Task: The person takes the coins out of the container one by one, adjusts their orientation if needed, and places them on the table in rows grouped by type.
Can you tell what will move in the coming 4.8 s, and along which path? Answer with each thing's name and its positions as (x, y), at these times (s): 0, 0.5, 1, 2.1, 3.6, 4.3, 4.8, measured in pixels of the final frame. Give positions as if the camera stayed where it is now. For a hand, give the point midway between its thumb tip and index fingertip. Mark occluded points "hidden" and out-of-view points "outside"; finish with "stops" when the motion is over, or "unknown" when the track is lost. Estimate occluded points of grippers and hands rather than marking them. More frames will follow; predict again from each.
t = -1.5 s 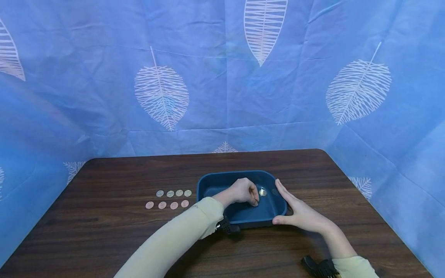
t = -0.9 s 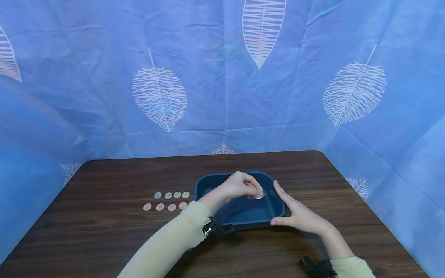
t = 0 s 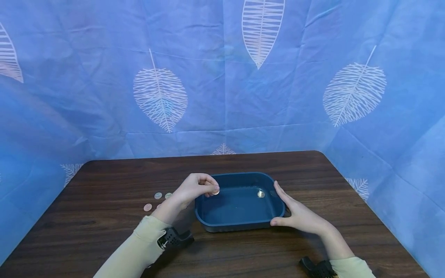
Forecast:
copper coin: (216, 192) (199, 192) (173, 197) (137, 204) (136, 207) stops
left hand: (224, 187) (206, 188) (181, 192) (147, 200) (144, 205) (155, 185) (208, 173)

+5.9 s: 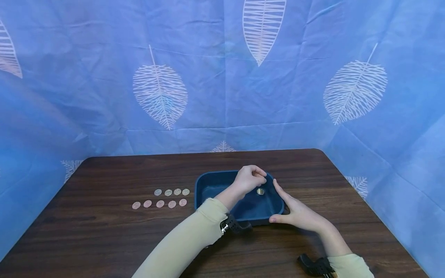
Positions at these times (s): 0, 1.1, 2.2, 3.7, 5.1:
gold coin: (261, 192) (261, 190) hidden (267, 200) (238, 182)
left hand: (271, 178) (269, 190) (272, 205) (276, 195) (246, 178)

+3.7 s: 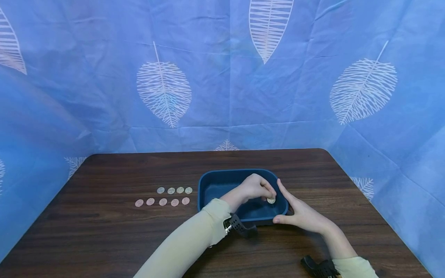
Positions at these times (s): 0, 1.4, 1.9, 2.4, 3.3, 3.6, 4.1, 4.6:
gold coin: (271, 200) (242, 182) (222, 180) (207, 180) (174, 183) (162, 183) (150, 188) (149, 190)
left hand: (281, 195) (250, 177) (230, 175) (215, 175) (182, 178) (169, 179) (158, 183) (155, 187)

